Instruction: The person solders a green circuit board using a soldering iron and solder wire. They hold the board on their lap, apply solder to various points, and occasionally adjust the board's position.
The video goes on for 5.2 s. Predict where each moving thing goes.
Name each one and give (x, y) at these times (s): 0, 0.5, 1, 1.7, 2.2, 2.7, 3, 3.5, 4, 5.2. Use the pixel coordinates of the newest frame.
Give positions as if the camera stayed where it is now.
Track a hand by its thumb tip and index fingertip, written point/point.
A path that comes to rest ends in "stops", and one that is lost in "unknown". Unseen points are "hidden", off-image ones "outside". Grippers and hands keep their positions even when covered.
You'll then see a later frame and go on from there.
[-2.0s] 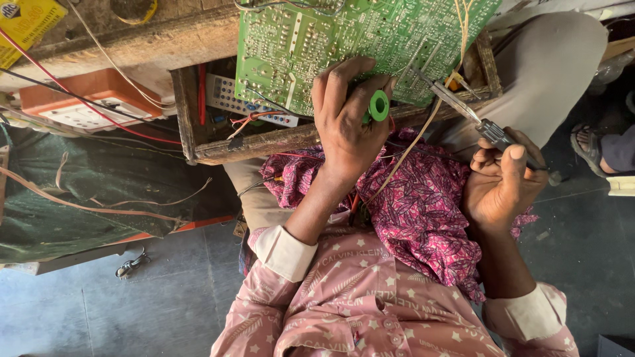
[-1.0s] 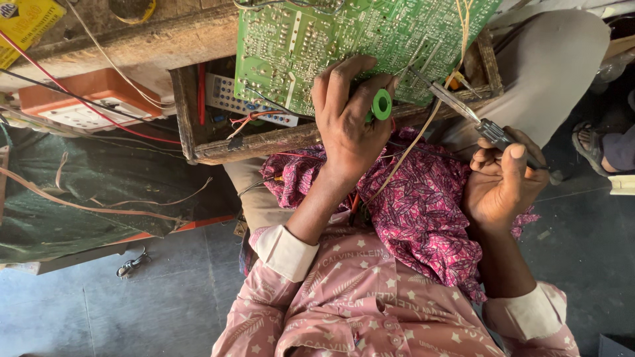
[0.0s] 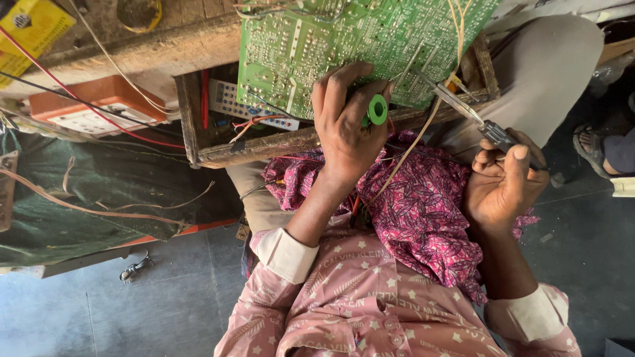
soldering iron with black handle: (484, 126) (625, 37) outside outside outside outside outside (529, 122) (496, 125) (490, 129)
left hand: (386, 91)/(382, 79) (391, 96)/(387, 88) (385, 96)/(382, 86) (385, 96)/(381, 86) (385, 96)/(381, 87) (384, 95)/(380, 86) (384, 95)/(380, 86) (382, 95)/(378, 83) (379, 98)/(379, 83) (378, 104)/(378, 81)
right hand: (522, 150)/(506, 138) outside (625, 3)/outside outside outside outside outside (587, 145)/(569, 141) (551, 138)/(533, 137) (540, 155)/(545, 153)

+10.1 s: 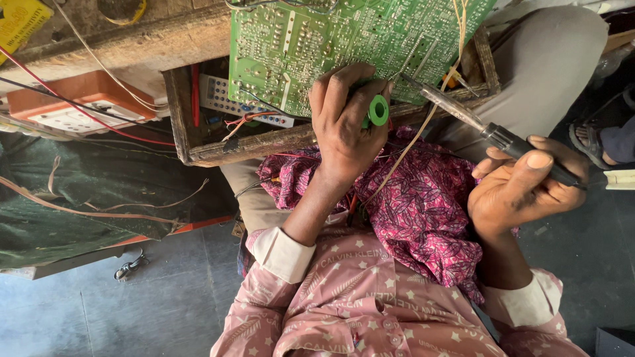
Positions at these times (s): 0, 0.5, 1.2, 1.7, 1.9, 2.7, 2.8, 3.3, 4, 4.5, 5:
right hand: (541, 158)/(551, 156) (541, 159)/(548, 161) (541, 158)/(537, 144) (545, 156)/(540, 145) (547, 157)/(540, 146) (547, 156)/(541, 146) (547, 157)/(540, 146) (545, 156)/(542, 144) (536, 161)/(544, 150) (539, 158)/(540, 145) (540, 158)/(543, 144)

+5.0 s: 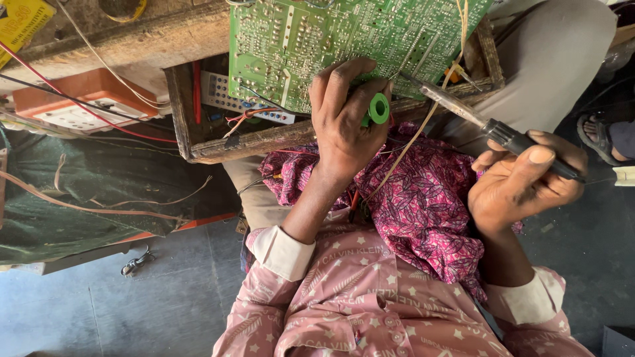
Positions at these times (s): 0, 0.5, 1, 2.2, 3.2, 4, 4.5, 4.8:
soldering iron with black handle: (487, 127) (489, 126) (489, 125) (490, 124) outside outside outside outside
green solder wire spool: (377, 109) (378, 108) (377, 109) (379, 108) (342, 158) (328, 162) stops
left hand: (385, 94)/(384, 80) (385, 93)/(384, 80) (386, 92)/(384, 79) (386, 94)/(386, 79) (367, 137)/(357, 129) (347, 154)/(339, 146) (348, 150)/(338, 145) (346, 149)/(338, 144)
right hand: (543, 152)/(545, 137) (546, 150)/(542, 136) (547, 150)/(542, 135) (547, 148)/(535, 135) outside outside outside outside

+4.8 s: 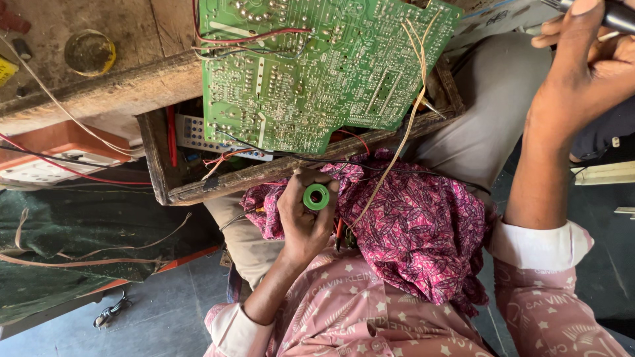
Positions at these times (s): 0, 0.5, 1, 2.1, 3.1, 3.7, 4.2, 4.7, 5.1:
soldering iron with black handle: (566, 3) (557, 10) (580, 82) (466, 149) stops
green solder wire spool: (316, 196) (311, 195) (325, 184) (348, 148) stops
left hand: (333, 185)/(325, 181) (329, 177)/(319, 173) (332, 168)/(327, 157) (348, 145)/(348, 126) stops
right hand: (585, 8)/(581, 5) (579, 16)/(579, 24) (628, 125)/(588, 131) (526, 166)/(513, 159) stops

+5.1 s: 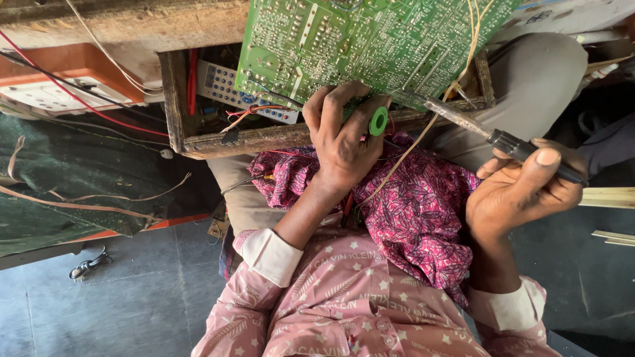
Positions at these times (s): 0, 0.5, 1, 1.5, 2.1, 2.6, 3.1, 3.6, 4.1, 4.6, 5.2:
soldering iron with black handle: (492, 137) (494, 137) (493, 138) (497, 139) (538, 117) (534, 116) (531, 116) stops
right hand: (551, 154)/(537, 149) (551, 154)/(539, 149) (550, 155)/(537, 148) (555, 154)/(543, 148) (602, 141)/(572, 140) (596, 141)/(566, 139) (591, 144)/(562, 140) (592, 144)/(563, 140) (589, 143)/(559, 140) (585, 142)/(557, 140) (583, 143)/(554, 139)

